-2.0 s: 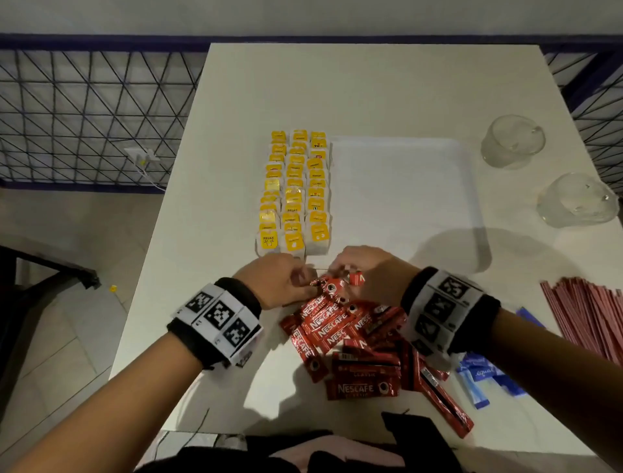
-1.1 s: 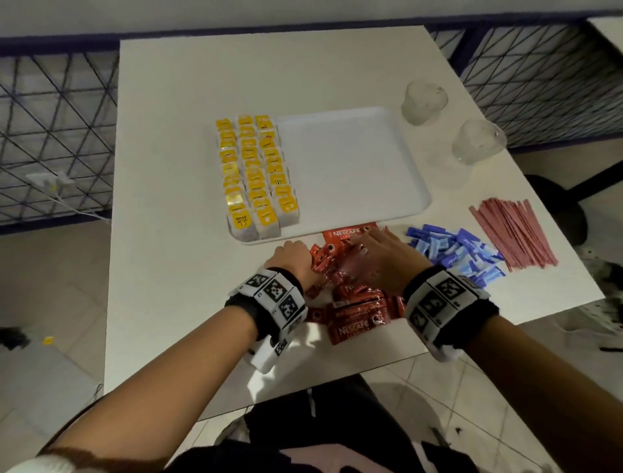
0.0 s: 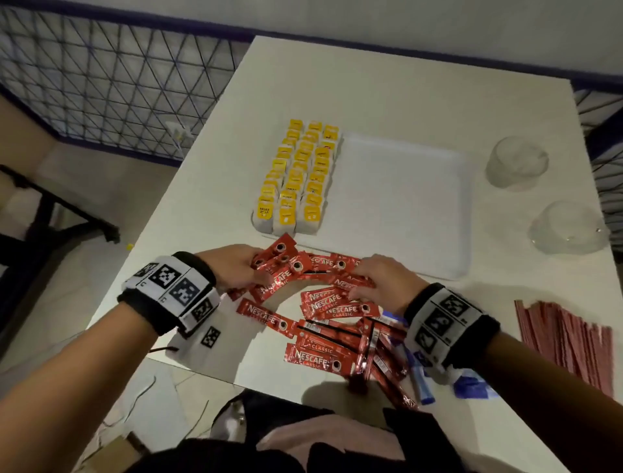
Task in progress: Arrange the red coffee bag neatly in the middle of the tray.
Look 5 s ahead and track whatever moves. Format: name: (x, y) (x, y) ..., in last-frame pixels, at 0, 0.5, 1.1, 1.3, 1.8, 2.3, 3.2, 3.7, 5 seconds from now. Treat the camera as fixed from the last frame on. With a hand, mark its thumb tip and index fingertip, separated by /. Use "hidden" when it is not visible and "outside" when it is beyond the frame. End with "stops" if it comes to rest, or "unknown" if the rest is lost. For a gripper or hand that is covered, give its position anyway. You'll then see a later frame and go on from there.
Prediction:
bunch of red Nescafe sachets: (282, 268) (340, 235) (332, 219) (325, 209) (285, 159) (271, 113) (278, 117) (301, 135) (296, 137)
red Nescafe sachet: hidden hidden hidden hidden (383, 164) (365, 146) (364, 147) (359, 136) (359, 136)
red Nescafe sachet: hidden hidden hidden hidden (319, 145) (305, 101) (312, 109) (335, 143) (338, 162)
left hand: (277, 277)/(275, 279) (330, 244)/(344, 241) (356, 227)/(360, 209) (346, 212)/(352, 203) (304, 161)/(304, 160) (294, 114)/(294, 116) (297, 121)/(298, 125) (320, 142)/(316, 148) (321, 155)/(323, 147)
right hand: (344, 291)/(345, 280) (347, 215)/(350, 219) (330, 198)/(333, 206) (335, 201)/(331, 204) (381, 161)/(378, 154) (378, 153)/(381, 151) (380, 146)/(386, 148) (342, 132)/(341, 131) (364, 150)/(361, 146)

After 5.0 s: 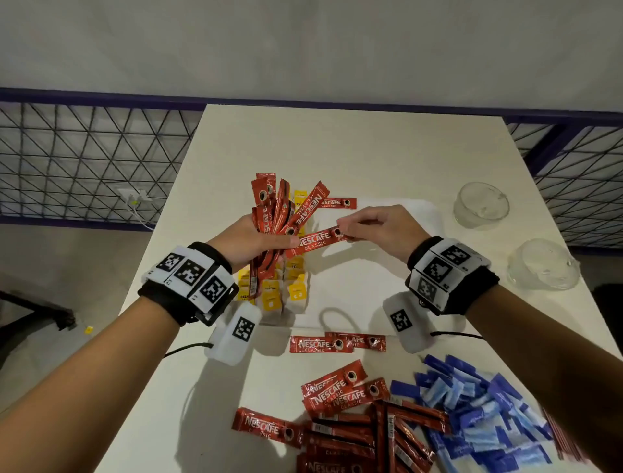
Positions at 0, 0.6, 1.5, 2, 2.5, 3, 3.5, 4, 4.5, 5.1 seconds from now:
bunch of red Nescafe sachets: (271, 226) (255, 217) (250, 218) (264, 230) (275, 213) (297, 229) (280, 212) (269, 215) stops
red Nescafe sachet: (317, 240) (347, 209) (334, 212) stops
red Nescafe sachet: (307, 208) (281, 194) (277, 196) (302, 218) (310, 240) (319, 240) (341, 224) (333, 223) stops
left hand: (300, 241)/(300, 231) (278, 222)/(274, 225) (273, 223)/(271, 228) (290, 240)/(290, 248) (307, 217)/(306, 218) (315, 250)/(308, 242) (304, 225)/(293, 228) (291, 224)/(282, 228) stops
right hand: (343, 228)/(338, 222) (364, 215)/(363, 214) (345, 209)/(358, 207) (315, 204)/(316, 199) (312, 254)/(320, 259) (337, 223)/(341, 220) (359, 227)/(364, 227) (350, 231)/(353, 225) (352, 220)/(357, 217) (346, 218)/(360, 217)

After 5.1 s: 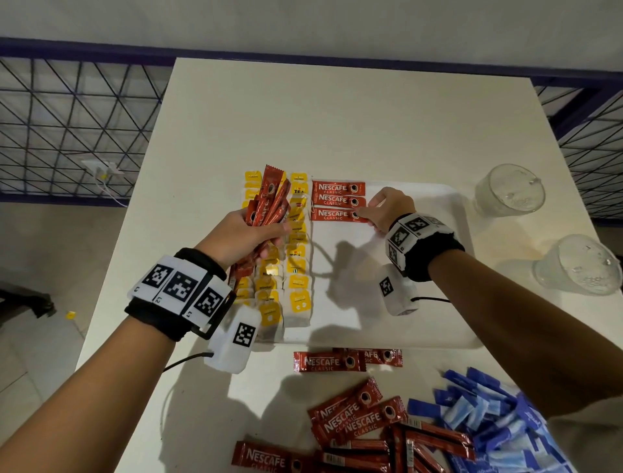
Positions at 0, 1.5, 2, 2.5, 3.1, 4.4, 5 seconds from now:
bunch of red Nescafe sachets: (265, 215) (274, 255) (266, 275) (271, 240) (249, 217) (263, 212) (253, 209)
red Nescafe sachet: hidden (295, 288) (354, 336) (363, 311) (326, 230) (347, 233) (344, 227)
left hand: (291, 226)/(281, 233) (302, 229)/(310, 263) (291, 246)/(302, 288) (308, 245)/(303, 247) (281, 203)/(275, 204) (290, 212)/(285, 217) (278, 210)/(271, 217)
right hand: (354, 208)/(370, 208) (300, 239)/(303, 232) (361, 248)/(375, 242) (365, 272)/(374, 269) (328, 237)/(334, 218) (362, 233)/(369, 237) (361, 228)/(363, 235)

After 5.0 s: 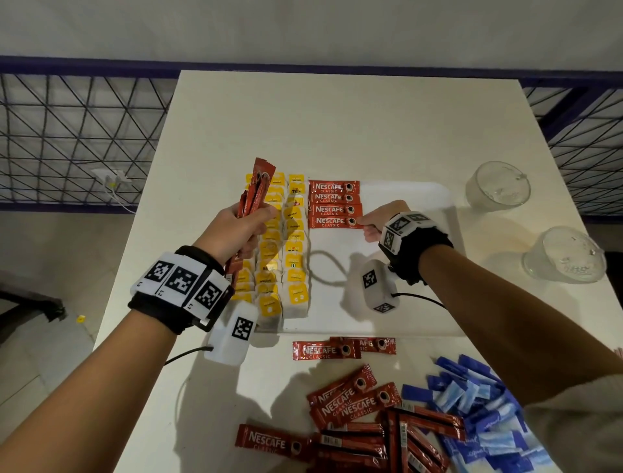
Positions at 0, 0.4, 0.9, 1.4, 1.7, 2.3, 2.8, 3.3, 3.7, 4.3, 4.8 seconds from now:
bunch of red Nescafe sachets: (252, 207) (263, 216) (278, 248) (262, 235) (260, 231) (258, 227) (260, 230) (285, 280) (266, 283) (257, 266) (259, 259)
red Nescafe sachet: hidden hidden (319, 236) (322, 232) (348, 230) (336, 234) (336, 234) (335, 237) stops
red Nescafe sachet: hidden hidden hidden hidden hidden hidden hidden (317, 294) (351, 265) (346, 269) (335, 257)
left hand: (275, 208)/(269, 214) (286, 211)/(295, 214) (311, 240)/(305, 272) (290, 222)/(295, 243) (283, 219)/(284, 224) (280, 215)/(282, 221) (282, 218)/(284, 224) (319, 255)/(317, 284) (294, 282)/(288, 286) (287, 259)/(276, 266) (285, 255)/(276, 261)
right hand: (356, 225)/(357, 231) (341, 204)/(351, 208) (339, 218)/(339, 218) (342, 238)/(346, 238) (368, 238)/(368, 230) (359, 241)/(362, 240) (355, 236)/(363, 242) (317, 233)/(318, 239) (369, 219)/(372, 226) (360, 260)/(357, 261) (353, 250)/(357, 258)

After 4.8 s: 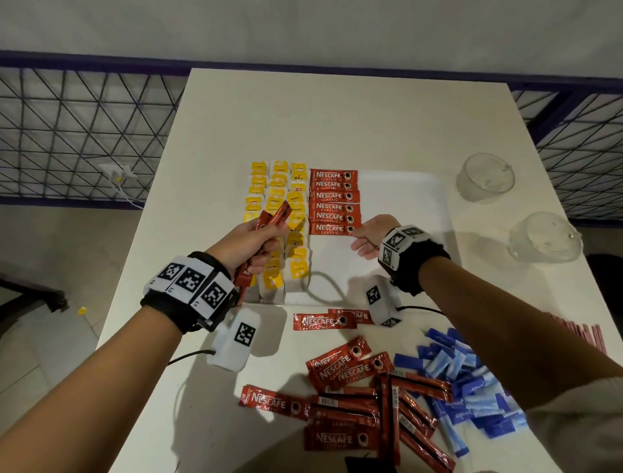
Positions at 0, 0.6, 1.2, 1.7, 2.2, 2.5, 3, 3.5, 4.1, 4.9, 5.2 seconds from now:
bunch of red Nescafe sachets: (265, 232) (265, 230) (261, 245) (287, 261) (266, 251) (268, 247) (256, 243) (256, 245) (258, 244) (249, 229) (272, 253)
red Nescafe sachet: hidden hidden hidden (306, 254) (325, 231) (323, 240) (343, 245) (336, 239) stops
red Nescafe sachet: hidden hidden hidden hidden hidden hidden hidden hidden hidden (317, 268) (327, 238)
left hand: (289, 229)/(281, 233) (288, 227)/(283, 231) (284, 226)/(287, 231) (316, 242)/(312, 264) (303, 227)/(308, 237) (303, 245)/(307, 230) (283, 231)/(283, 235) (281, 230)/(287, 223) (283, 229)/(288, 224) (259, 201)/(259, 208) (308, 242)/(305, 237)
right hand: (351, 232)/(355, 239) (338, 234)/(342, 220) (339, 231)/(340, 227) (321, 233)/(326, 239) (350, 231)/(342, 221) (352, 236)/(343, 228) (362, 253)/(366, 251) (354, 240)/(365, 232) (351, 236)/(365, 233) (330, 290)/(330, 284) (338, 257)/(337, 263)

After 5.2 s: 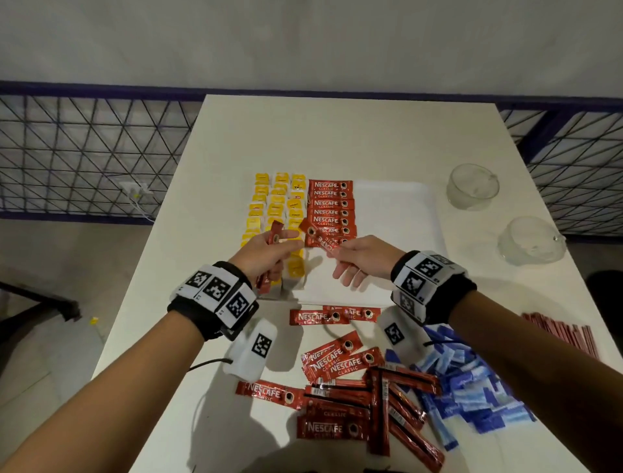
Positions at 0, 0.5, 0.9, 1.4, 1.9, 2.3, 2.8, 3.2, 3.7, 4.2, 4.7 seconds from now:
bunch of red Nescafe sachets: (270, 250) (272, 243) (300, 248) (296, 254) (269, 245) (265, 244) (265, 243) (286, 256) (288, 255) (279, 251) (279, 248)
red Nescafe sachet: (320, 237) (317, 251) (317, 247) (327, 263) (334, 256) (331, 254) stops
red Nescafe sachet: hidden hidden hidden hidden hidden hidden hidden (293, 268) (325, 261) (331, 267) (330, 265)
left hand: (303, 240)/(300, 236) (301, 235)/(294, 248) (321, 257)/(315, 261) (314, 262)/(313, 264) (288, 247)/(286, 252) (284, 244)/(282, 251) (284, 247)/(286, 246) (310, 258)/(313, 276) (309, 256)/(303, 272) (301, 251)/(293, 261) (299, 251)/(295, 256)
right hand: (330, 253)/(329, 259) (326, 260)/(329, 261) (326, 241)/(330, 242) (346, 257)/(344, 253) (350, 259)/(357, 252) (348, 255)/(359, 247) (345, 244)/(358, 252) (304, 254)/(308, 248) (345, 260)/(346, 262) (353, 273)/(352, 266) (346, 263)/(356, 265)

